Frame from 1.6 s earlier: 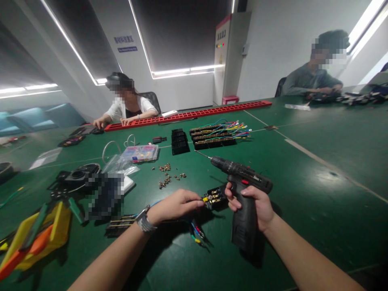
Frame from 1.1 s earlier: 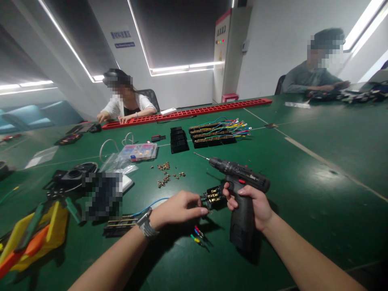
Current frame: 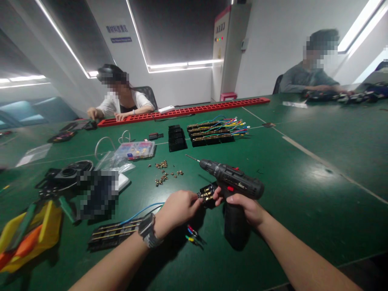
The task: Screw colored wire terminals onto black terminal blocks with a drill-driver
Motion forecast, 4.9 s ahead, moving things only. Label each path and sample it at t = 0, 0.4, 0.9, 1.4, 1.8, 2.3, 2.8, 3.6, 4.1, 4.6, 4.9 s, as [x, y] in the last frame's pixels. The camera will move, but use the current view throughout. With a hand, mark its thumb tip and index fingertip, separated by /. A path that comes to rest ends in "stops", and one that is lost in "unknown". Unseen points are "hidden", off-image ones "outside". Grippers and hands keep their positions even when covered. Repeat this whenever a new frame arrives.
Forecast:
black cordless drill-driver: [235, 194] [234, 194] [235, 195] [241, 203] [242, 205] [242, 205] [241, 206] [250, 198] [269, 203] [315, 244] [304, 245]
small black terminal block: [209, 195] [207, 194] [208, 195] [207, 197] [207, 197] [207, 197] [207, 197] [209, 194] [209, 195] [204, 200] [202, 200]
small brass screw: hidden hidden hidden [176, 168] [172, 164] [171, 166] [172, 167] [180, 151] [189, 154] [204, 195] [201, 200]
left hand: [203, 200]/[196, 208] [202, 200]/[198, 207] [174, 180]/[175, 177] [175, 172]/[175, 169] [170, 167]/[170, 163] [168, 170]/[170, 165] [170, 172]/[170, 165] [196, 210]/[197, 203] [198, 202]/[197, 203] stops
right hand: [228, 198]/[217, 193] [228, 198]/[218, 192] [228, 199]/[218, 191] [235, 210]/[221, 199] [237, 221]/[218, 210] [236, 220]/[218, 210] [236, 221]/[218, 211] [246, 210]/[227, 202] [270, 213]/[247, 203] [306, 265]/[280, 248] [296, 270]/[272, 252]

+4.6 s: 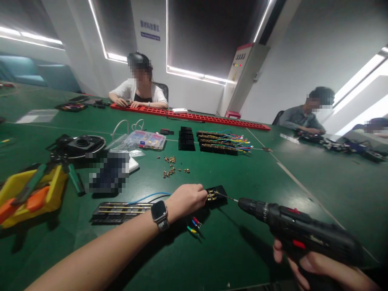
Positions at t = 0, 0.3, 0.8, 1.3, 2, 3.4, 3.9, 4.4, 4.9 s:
black cordless drill-driver: [306, 241] [299, 241] [294, 239] [291, 228] [259, 171] [261, 173] [259, 174] stops
small brass screw: [216, 192] [213, 197] [212, 197] [210, 199] hidden hidden hidden hidden hidden
left hand: [204, 198]/[201, 199] [205, 199]/[201, 200] [204, 198]/[200, 199] [205, 200]/[201, 200] [203, 201]/[199, 202] [204, 202]/[201, 202] [210, 204]/[207, 193] unknown
right hand: [299, 254]/[276, 244] [292, 257]/[270, 246] [287, 255]/[268, 246] [277, 239]/[264, 237] [245, 185]/[246, 189] [247, 187]/[252, 190] [242, 189]/[251, 190] [236, 192]/[245, 190] [232, 189]/[249, 190]

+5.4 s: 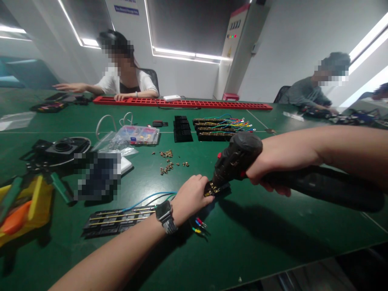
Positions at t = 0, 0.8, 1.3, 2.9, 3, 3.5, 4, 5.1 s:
right hand: [239, 187]/[258, 185] [242, 194]/[257, 189] [248, 201]/[257, 194] [248, 190]/[246, 188] [250, 188]/[248, 185] [245, 176]/[248, 177] [242, 184]/[235, 180] [247, 181]/[231, 172]

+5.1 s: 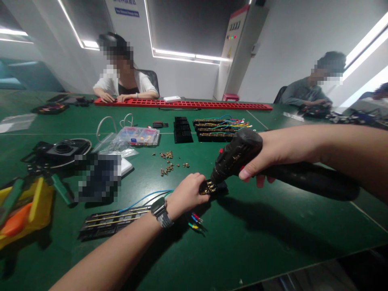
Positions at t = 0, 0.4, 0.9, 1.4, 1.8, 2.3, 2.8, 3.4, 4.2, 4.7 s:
black cordless drill-driver: [267, 162] [269, 165] [260, 164] [261, 167] [252, 171] [254, 172] [265, 168] [262, 168] [269, 173] [261, 171]
small black terminal block: [215, 188] [214, 188] [214, 188] [214, 188] [215, 196] [216, 198] [200, 177] [204, 177] stops
long black rail with brass strips and colored wires: [126, 221] [126, 221] [126, 221] [126, 221] [126, 215] [130, 208] [120, 229] [133, 226] stops
left hand: [208, 197]/[206, 188] [208, 196]/[204, 188] [207, 196]/[205, 187] [208, 195]/[205, 188] [207, 199]/[210, 188] [208, 201]/[211, 188] [201, 186]/[196, 185] [202, 191]/[203, 172] [203, 187]/[203, 188] [190, 175]/[187, 171]
right hand: [247, 183]/[231, 174] [247, 181]/[248, 179] [236, 182]/[236, 179] [238, 185]/[237, 182] [243, 203]/[230, 192] [249, 195]/[241, 192] [244, 182]/[241, 176] [241, 183]/[227, 174] [272, 166]/[260, 158] [262, 167]/[251, 162]

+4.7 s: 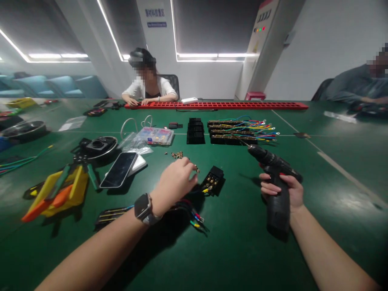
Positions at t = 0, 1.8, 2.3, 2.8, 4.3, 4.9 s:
black cordless drill-driver: [277, 181] [264, 188] [266, 188] [265, 190] [260, 195] [262, 193]
left hand: [194, 177]/[193, 173] [171, 171]/[174, 174] [173, 169]/[177, 171] [181, 170]/[181, 172] [194, 172]/[195, 175] [192, 175]/[189, 174]
right hand: [278, 177]/[266, 169] [262, 180]/[250, 176] [261, 180]/[251, 177] [260, 182]/[250, 181] [255, 186]/[245, 193] [259, 185]/[245, 181]

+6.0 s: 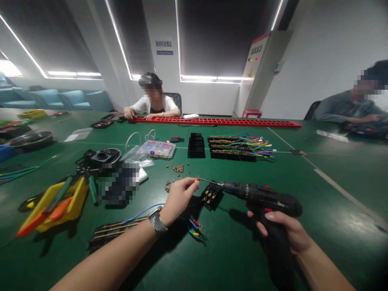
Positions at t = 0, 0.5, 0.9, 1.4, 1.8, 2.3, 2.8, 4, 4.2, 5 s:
black cordless drill-driver: [270, 218] [269, 219] [271, 213] [269, 214] [275, 211] [254, 211] [265, 220] stops
long black rail with brass strips and colored wires: [132, 231] [128, 233] [126, 233] stops
wire with yellow terminal: [196, 181] [194, 181] [195, 189] [195, 187] [195, 183] [199, 188] hidden hidden hidden [202, 225]
left hand: [198, 182]/[200, 187] [195, 182]/[197, 187] [195, 191]/[197, 186] [195, 189]/[194, 192] [197, 184]/[197, 185] [199, 188]/[198, 192] [211, 203]/[209, 207] [200, 236]/[203, 236] [203, 233]/[204, 231] [204, 229]/[204, 229]
right hand: [266, 214]/[250, 209] [260, 213]/[247, 209] [262, 207]/[249, 205] [261, 208]/[249, 207] [262, 203]/[258, 198] [256, 214]/[252, 189] [235, 214]/[231, 200] [212, 223]/[207, 220] [207, 229]/[203, 227] [203, 226]/[203, 219]

